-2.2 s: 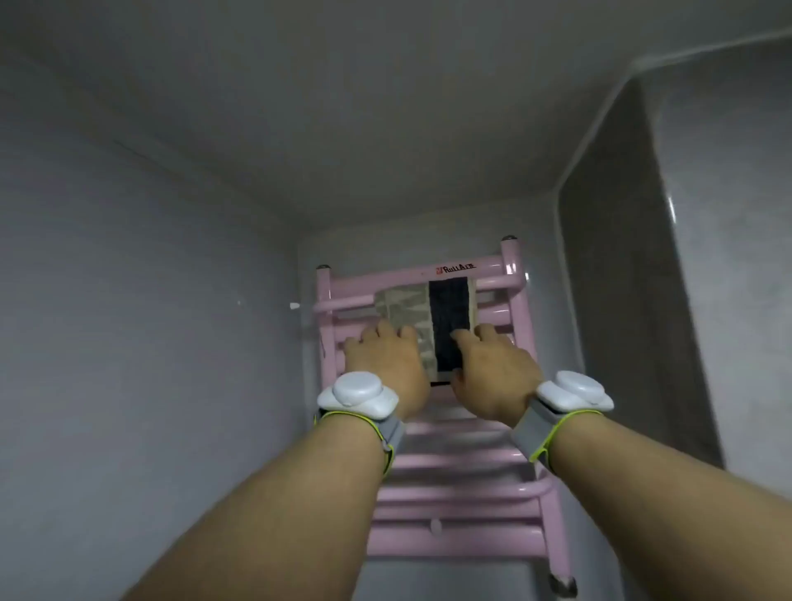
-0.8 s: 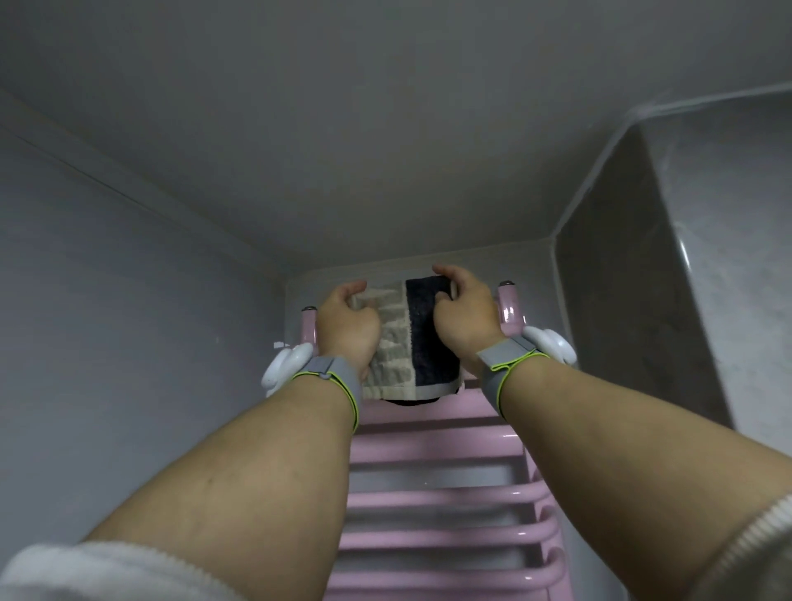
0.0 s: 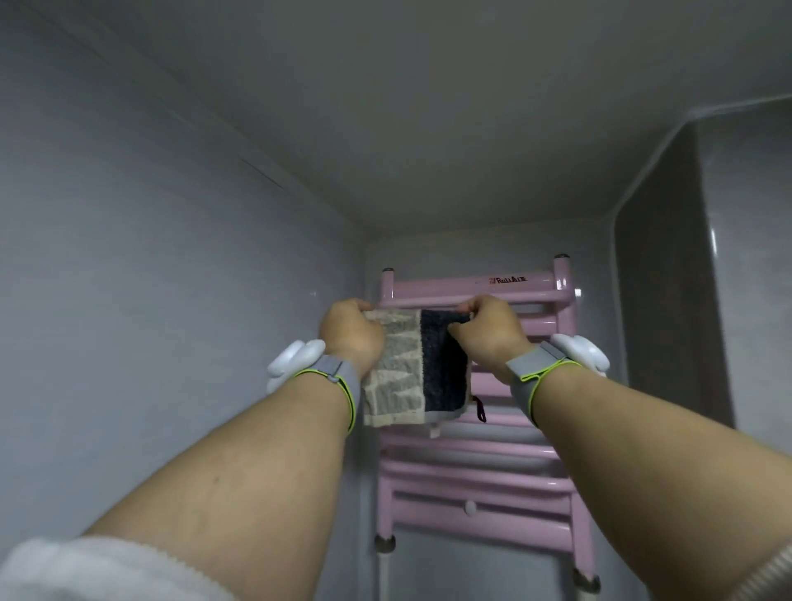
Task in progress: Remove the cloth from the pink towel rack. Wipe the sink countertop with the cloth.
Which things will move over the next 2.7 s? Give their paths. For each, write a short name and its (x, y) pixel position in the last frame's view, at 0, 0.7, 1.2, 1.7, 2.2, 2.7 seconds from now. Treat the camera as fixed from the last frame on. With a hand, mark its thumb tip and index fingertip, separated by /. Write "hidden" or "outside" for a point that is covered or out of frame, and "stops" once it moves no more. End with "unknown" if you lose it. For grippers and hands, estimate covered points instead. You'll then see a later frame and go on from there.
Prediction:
beige and dark blue cloth: (417, 367) outside hidden hidden hidden hidden
left hand: (370, 319)/(371, 306) (236, 550)/(226, 548) unknown
right hand: (451, 325)/(453, 317) (420, 510)/(446, 499) unknown

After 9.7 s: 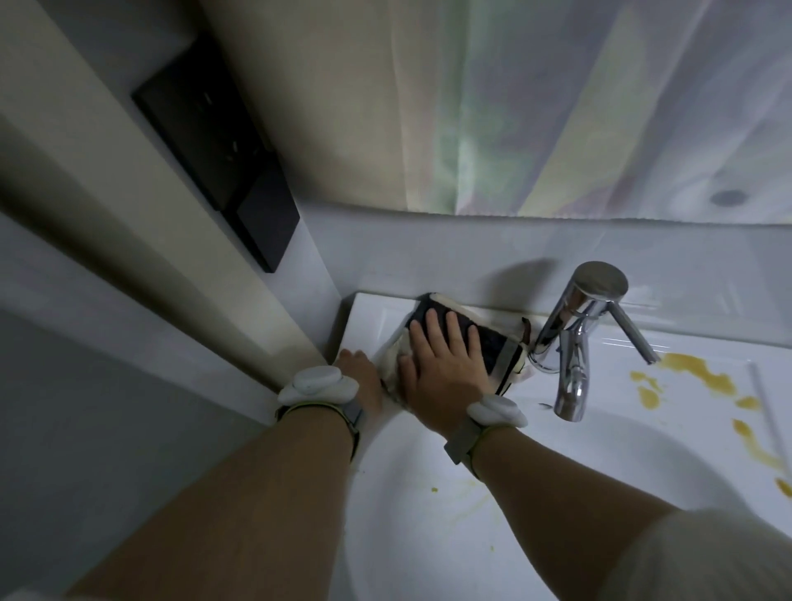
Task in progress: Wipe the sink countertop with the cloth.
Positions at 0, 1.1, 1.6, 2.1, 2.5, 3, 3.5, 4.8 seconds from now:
beige and dark blue cloth: (455, 353) (375, 414) (343, 476) (333, 534) (331, 543) (328, 547) (336, 532) outside
left hand: (356, 383)/(355, 362) (289, 453)/(286, 450) unknown
right hand: (406, 353)/(416, 320) (311, 446)/(321, 404) (289, 523)/(296, 465) (286, 580)/(297, 506) (284, 573)/(301, 512) (278, 583)/(300, 518) (282, 570)/(306, 506) outside

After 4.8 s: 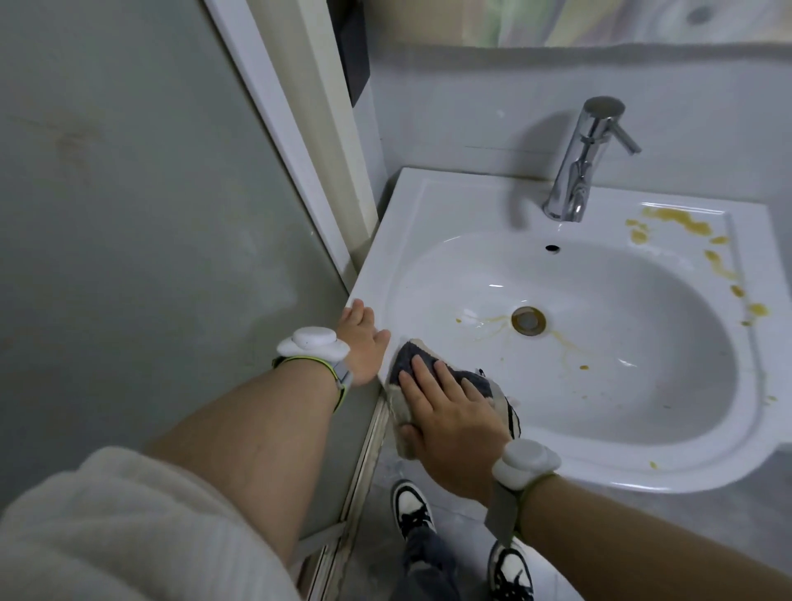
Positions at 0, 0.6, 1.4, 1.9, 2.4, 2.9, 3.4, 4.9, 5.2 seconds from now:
beige and dark blue cloth: (445, 394) (457, 406) (468, 411) (499, 428) (567, 450) (613, 458) (649, 460) (740, 437) (760, 407)
left hand: (382, 328)/(363, 303) (381, 334)/(361, 305) (387, 333)/(362, 303) (415, 368)/(397, 335) (424, 402)/(411, 364) (430, 410)/(409, 363) (432, 421)/(412, 371) (751, 375)/(733, 392) (738, 332)/(742, 329)
right hand: (406, 422)/(409, 376) (415, 426)/(418, 384) (430, 435)/(428, 395) (456, 445)/(447, 399) (524, 471)/(506, 423) (577, 481)/(550, 430) (630, 494)/(590, 442) (722, 451)/(702, 409) (720, 417)/(709, 389)

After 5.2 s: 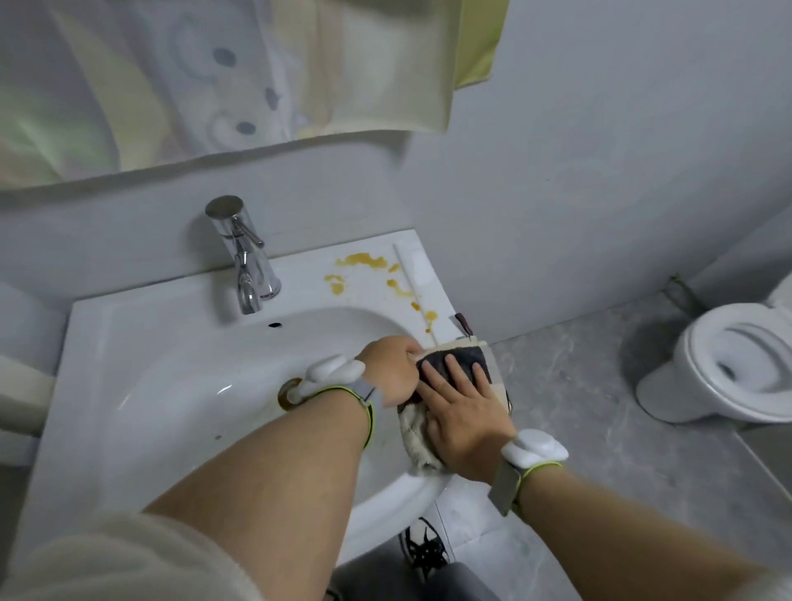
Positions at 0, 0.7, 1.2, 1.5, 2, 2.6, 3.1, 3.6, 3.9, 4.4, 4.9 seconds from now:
beige and dark blue cloth: (450, 399) (438, 349) (427, 329) (415, 308) (402, 290) (372, 286) (349, 290) (335, 292) (325, 287) (329, 289) (375, 298)
left hand: (408, 352)/(418, 342) (375, 339)/(368, 329) (365, 333)/(358, 323) (355, 331)/(347, 322) (336, 320)/(330, 312) (322, 319)/(317, 310) (311, 323)/(307, 314) (303, 329)/(299, 321) (293, 343)/(284, 335) (291, 350)/(284, 342) (322, 311)/(320, 302)
right hand: (432, 421)/(427, 394) (412, 365)/(412, 329) (406, 341)/(400, 299) (393, 316)/(390, 280) (375, 293)/(376, 263) (346, 293)/(340, 266) (324, 303)/(318, 277) (309, 309)/(302, 282) (293, 291)/(289, 267) (299, 302)/(293, 281) (353, 312)/(353, 291)

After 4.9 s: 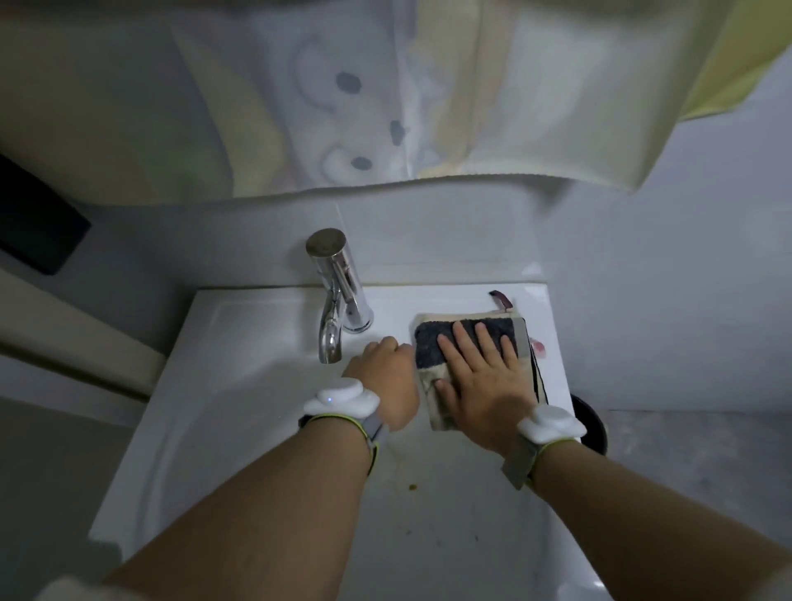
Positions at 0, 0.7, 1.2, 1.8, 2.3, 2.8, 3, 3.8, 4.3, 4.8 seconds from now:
beige and dark blue cloth: (473, 366) (502, 339) (508, 334) (514, 327) (523, 386) (533, 437) (538, 484) (528, 564) (532, 580) outside
left hand: (406, 374)/(407, 356) (439, 368)/(433, 316) (438, 365)/(432, 314) (439, 363)/(432, 314) (436, 424)/(447, 357) (438, 477)/(445, 400) (433, 505)/(443, 422) (405, 560)/(414, 474) (464, 571)/(450, 560) (462, 543)/(463, 496)
right hand: (441, 378)/(450, 347) (471, 342)/(476, 307) (484, 335)/(483, 300) (491, 321)/(492, 289) (497, 389)/(504, 358) (508, 440)/(511, 388) (505, 492)/(512, 437) (490, 558)/(508, 498) outside/(500, 520) outside

